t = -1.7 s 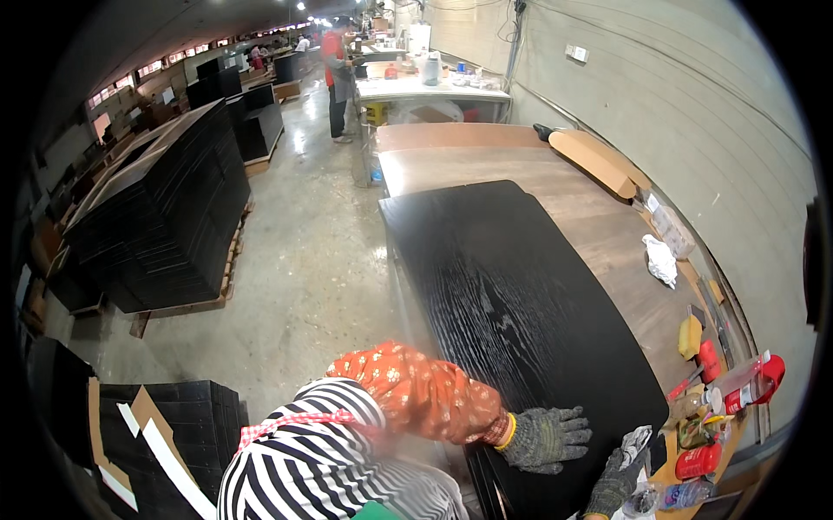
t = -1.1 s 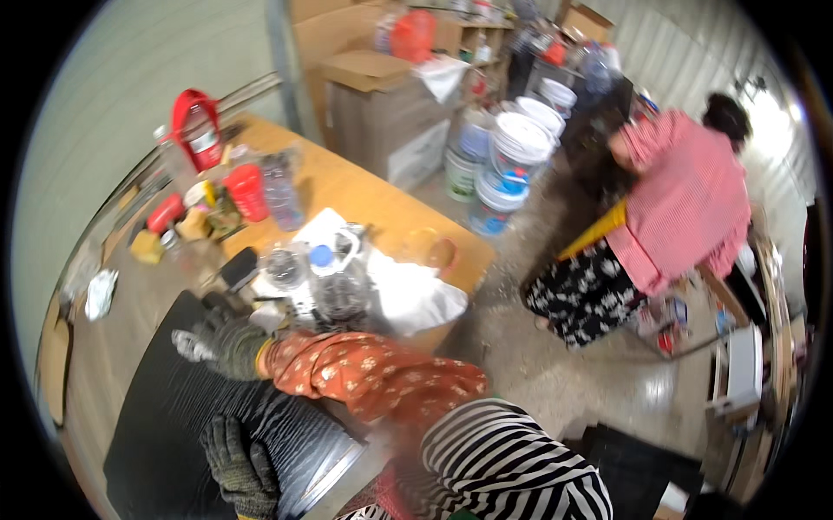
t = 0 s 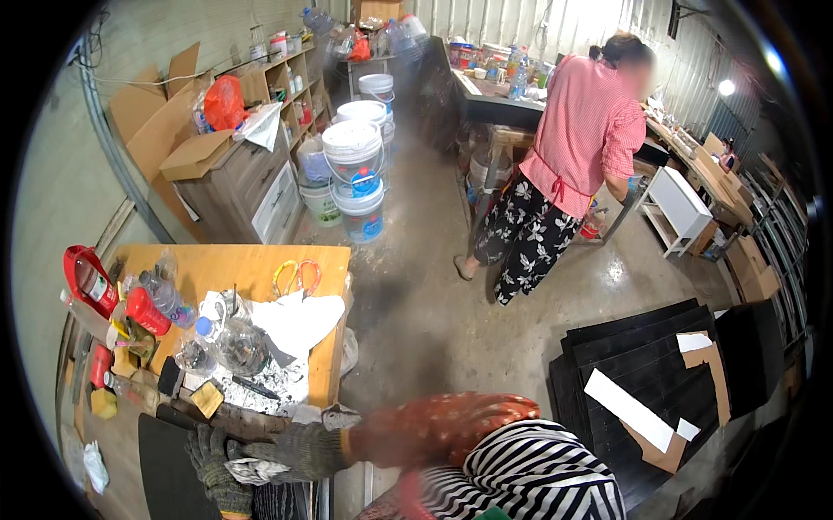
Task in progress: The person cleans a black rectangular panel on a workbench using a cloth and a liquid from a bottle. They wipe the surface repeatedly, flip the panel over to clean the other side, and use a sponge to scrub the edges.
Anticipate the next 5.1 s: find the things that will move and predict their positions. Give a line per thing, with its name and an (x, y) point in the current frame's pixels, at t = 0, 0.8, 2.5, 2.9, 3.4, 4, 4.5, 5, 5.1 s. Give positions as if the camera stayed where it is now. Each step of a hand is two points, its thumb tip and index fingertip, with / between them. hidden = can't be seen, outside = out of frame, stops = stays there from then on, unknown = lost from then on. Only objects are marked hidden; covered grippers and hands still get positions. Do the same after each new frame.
stained white cloth: (256, 469) (264, 459) hidden (414, 381) (362, 435) (360, 440) (317, 457) (191, 476) (162, 466)
left hand: (230, 447)/(218, 433) (234, 452)/(216, 432) (253, 438)/(240, 420) (278, 443)/(270, 425) (290, 450)/(281, 429) (288, 450)/(277, 427) (168, 487)/(157, 487) stops
right hand: (278, 481)/(249, 448) (279, 473)/(252, 428) (542, 389)/(547, 383) (420, 392)/(415, 369) (386, 444)/(361, 419) (381, 446)/(359, 429) (329, 482)/(304, 450) (208, 488)/(180, 470) (173, 473)/(157, 454)

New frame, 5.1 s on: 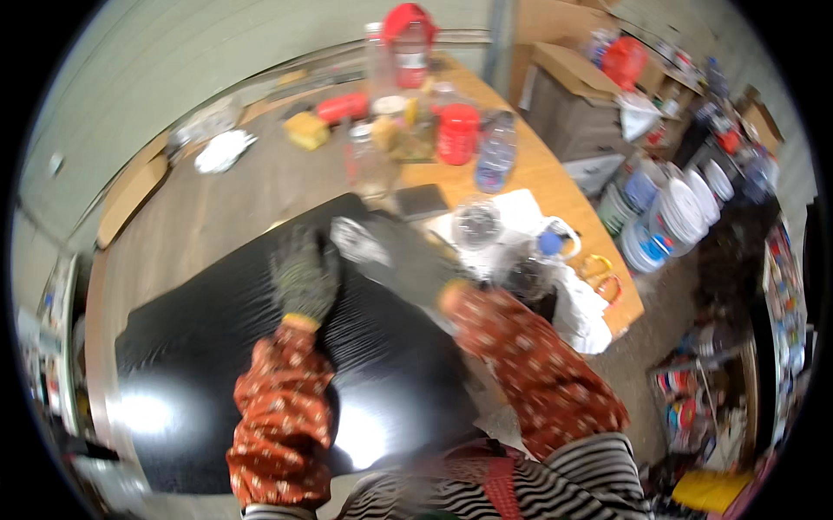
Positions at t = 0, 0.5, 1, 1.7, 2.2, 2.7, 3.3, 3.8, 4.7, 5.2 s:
stained white cloth: (359, 242) (365, 251) (487, 400) (624, 333) (608, 347) (365, 279) (335, 181) (377, 299) (466, 367) (516, 318)
yellow sponge with blackened end: (452, 248) (452, 248) (452, 248) (401, 209) (436, 210) (264, 248) (265, 245) (270, 232) (480, 273) (480, 273)
left hand: (330, 250)/(313, 230) (331, 236)/(320, 217) (340, 248)/(324, 226) (446, 265)/(447, 217) (453, 228)/(444, 188) (282, 258)/(241, 243) (282, 248)/(248, 234) (291, 238)/(254, 212) (394, 157)/(356, 136) (380, 146)/(373, 147)
right hand: (364, 262)/(368, 229) (380, 263)/(383, 227) (481, 416)/(490, 368) (620, 347)/(628, 322) (605, 363)/(600, 342) (367, 294)/(361, 267) (328, 194)/(338, 190) (393, 322)/(391, 284) (464, 387)/(462, 351) (518, 319)/(502, 297)

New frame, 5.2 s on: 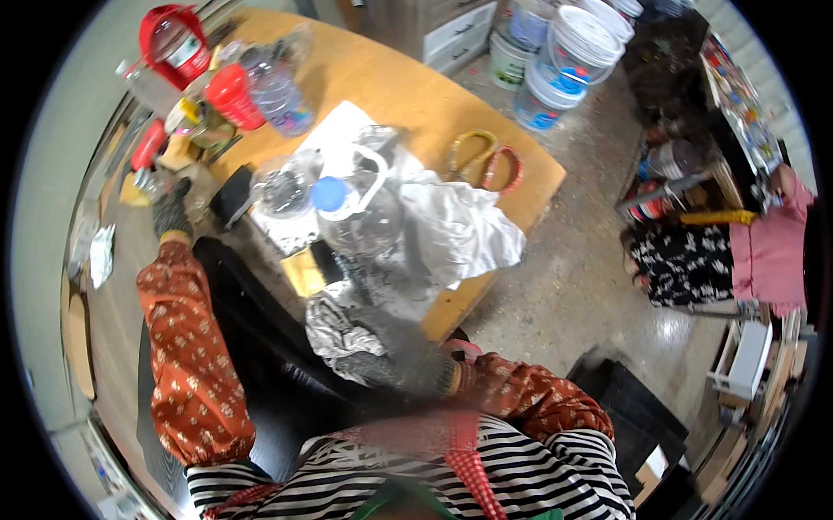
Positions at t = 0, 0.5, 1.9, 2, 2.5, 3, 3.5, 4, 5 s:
stained white cloth: (341, 331) (349, 322) (313, 319) (329, 316) (245, 366) (185, 325) (201, 370) (187, 365) (164, 322)
small clear bottle with white cap: (176, 190) (176, 265) (130, 253) (117, 224) (144, 271) stops
left hand: (181, 180)/(182, 182) (191, 267)/(154, 218) (150, 290)/(115, 249) (138, 249)/(106, 224) (149, 276)/(141, 275) (161, 335)/(162, 335) (152, 340)/(153, 336) (146, 341)/(146, 336) (152, 344)/(148, 338)
right hand: (337, 339)/(319, 310) (345, 327)/(324, 296) (331, 282)/(316, 271) (353, 288)/(335, 274) (263, 399)/(238, 348) (200, 358)/(174, 319) (225, 404)/(189, 368) (212, 395)/(176, 373) (181, 339)/(160, 305)

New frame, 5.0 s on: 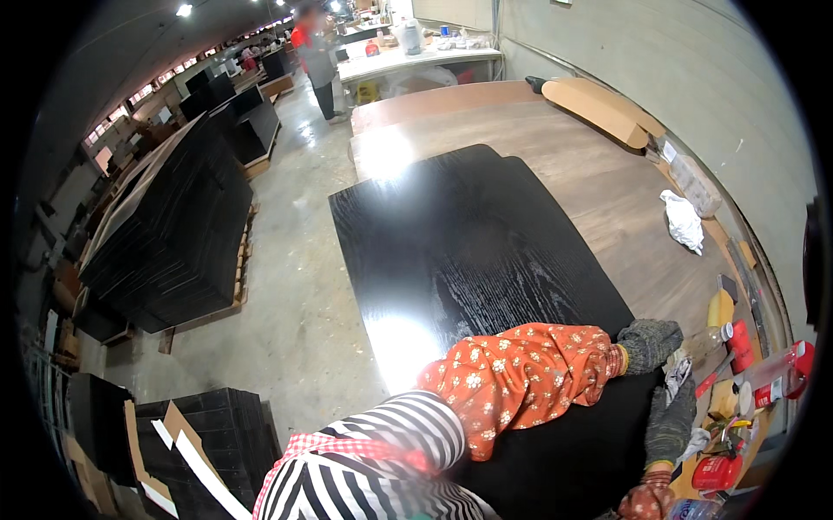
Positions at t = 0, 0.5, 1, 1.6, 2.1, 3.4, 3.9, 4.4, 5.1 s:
black wood-grain panel: (501, 312) (501, 312) (501, 312) (501, 312) (501, 312) (485, 292) (487, 274) (491, 266) (472, 266)
stained white cloth: (677, 377) (643, 456) (607, 427) (667, 413) (578, 461) (553, 230) (499, 150) (457, 173) (473, 170)
left hand: (670, 348)/(673, 336) (668, 359)/(678, 346) (663, 329)/(677, 316) (662, 314)/(675, 310) (665, 324)/(678, 320) (371, 185)/(365, 172) (379, 189)/(371, 170) (382, 189)/(374, 175) (378, 193)/(370, 177)
right hand: (658, 392)/(688, 379) (615, 428)/(647, 409) (557, 407)/(582, 388) (627, 412)/(650, 390) (530, 457)/(552, 447) (523, 194)/(544, 201) (481, 145)/(496, 141) (419, 186)/(431, 168) (435, 173)/(446, 160)

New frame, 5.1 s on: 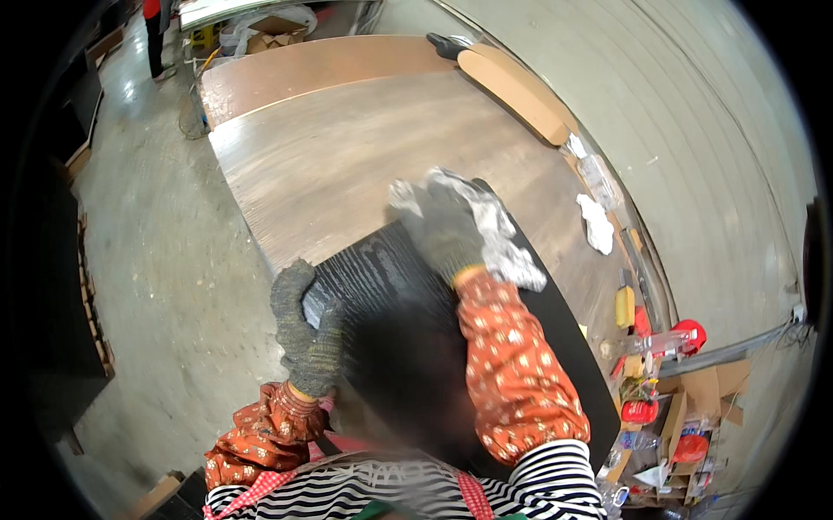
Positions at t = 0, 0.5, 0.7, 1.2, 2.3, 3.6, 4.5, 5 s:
black wood-grain panel: (462, 338) (472, 332) (497, 346) (563, 386) (537, 390) (486, 334) (436, 306) (437, 302)
stained white cloth: (475, 227) (557, 324) (477, 264) (532, 300) (581, 299) (339, 163) (343, 206) (350, 209)
small metal blade: hidden hidden hidden hidden hidden (520, 350) (406, 200) (405, 195)
left hand: (332, 302)/(303, 270) (335, 291)/(310, 260) (342, 297)/(320, 263) (471, 364)/(504, 319) (561, 335)/(564, 299) (324, 170)/(317, 171) (303, 236)/(308, 221) (311, 243)/(314, 225)
right hand: (401, 227)/(410, 197) (508, 316)/(526, 291) (400, 269)/(400, 247) (532, 413)/(543, 370) (607, 494)/(608, 491) (537, 372)/(542, 355) (410, 214)/(419, 209) (410, 210)/(418, 211)

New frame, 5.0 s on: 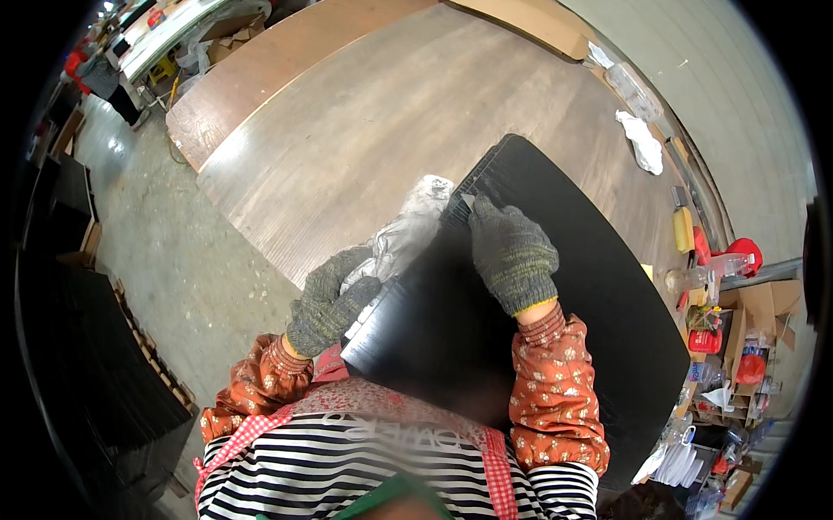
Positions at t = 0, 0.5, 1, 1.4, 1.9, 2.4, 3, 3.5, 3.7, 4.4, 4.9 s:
black wood-grain panel: (521, 318) (522, 318) (521, 318) (522, 298) (523, 290) (524, 288) (524, 288) (541, 285) stops
stained white cloth: (409, 231) (410, 232) (411, 232) (420, 219) (451, 237) (471, 220) (448, 179) (468, 120) (458, 151) (481, 135) (518, 124)
small metal blade: (469, 201) (471, 204) (471, 205) (474, 190) (496, 204) (556, 196) (555, 191) (536, 169) (501, 197) (491, 179) (552, 209)
left hand: (375, 285)/(370, 257) (376, 286)/(373, 256) (377, 293)/(377, 262) (388, 277)/(394, 243) (434, 273)/(443, 229) (492, 256)/(498, 222) (481, 203)/(479, 179) (476, 124)/(461, 127) (459, 163)/(451, 149) (463, 149)/(468, 132) (527, 148)/(527, 140)
right hand: (479, 221)/(485, 217) (479, 222)/(487, 220) (478, 224)/(487, 222) (481, 209)/(488, 211) (500, 218)/(504, 209) (555, 209)/(559, 196) (556, 202)/(568, 190) (539, 185)/(548, 172) (514, 213)/(518, 196) (503, 193)/(504, 198) (553, 229)/(557, 215)

